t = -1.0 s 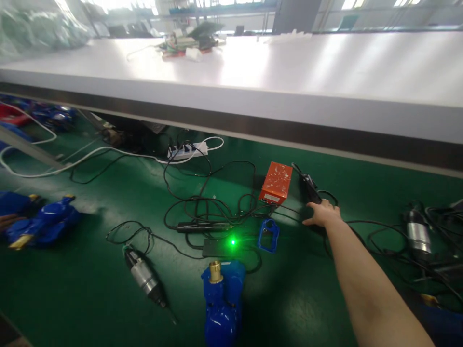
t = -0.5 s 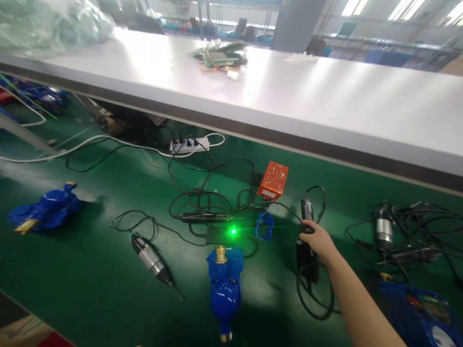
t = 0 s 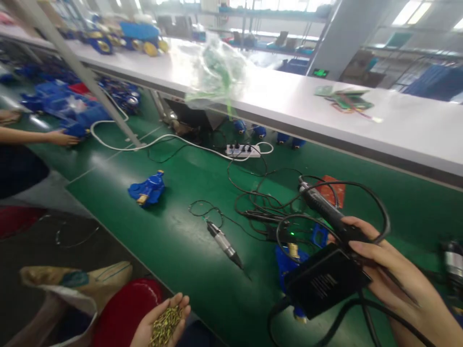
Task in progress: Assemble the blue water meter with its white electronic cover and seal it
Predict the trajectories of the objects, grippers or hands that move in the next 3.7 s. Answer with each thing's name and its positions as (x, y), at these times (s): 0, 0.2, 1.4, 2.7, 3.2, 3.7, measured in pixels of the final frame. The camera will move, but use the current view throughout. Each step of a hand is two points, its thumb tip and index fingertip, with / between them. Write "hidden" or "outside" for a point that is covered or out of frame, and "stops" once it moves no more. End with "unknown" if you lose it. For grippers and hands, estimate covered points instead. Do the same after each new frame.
black electric screwdriver with cord: (334, 218) (237, 204) (194, 197) (195, 200) (195, 200) hidden
black power adapter: (326, 280) (213, 258) (177, 223) (170, 214) (170, 214) hidden
handful of brass screws: hidden (98, 316) (51, 285) hidden (4, 176) outside
blue water meter with brass ends: (148, 190) (148, 190) (148, 190) (144, 189) (121, 174) (106, 158)
right hand: (348, 244)/(341, 220) (235, 223)/(246, 207) (190, 210)/(194, 213) (141, 187)/(147, 188) (115, 168)/(126, 170) (91, 150)/(114, 160)

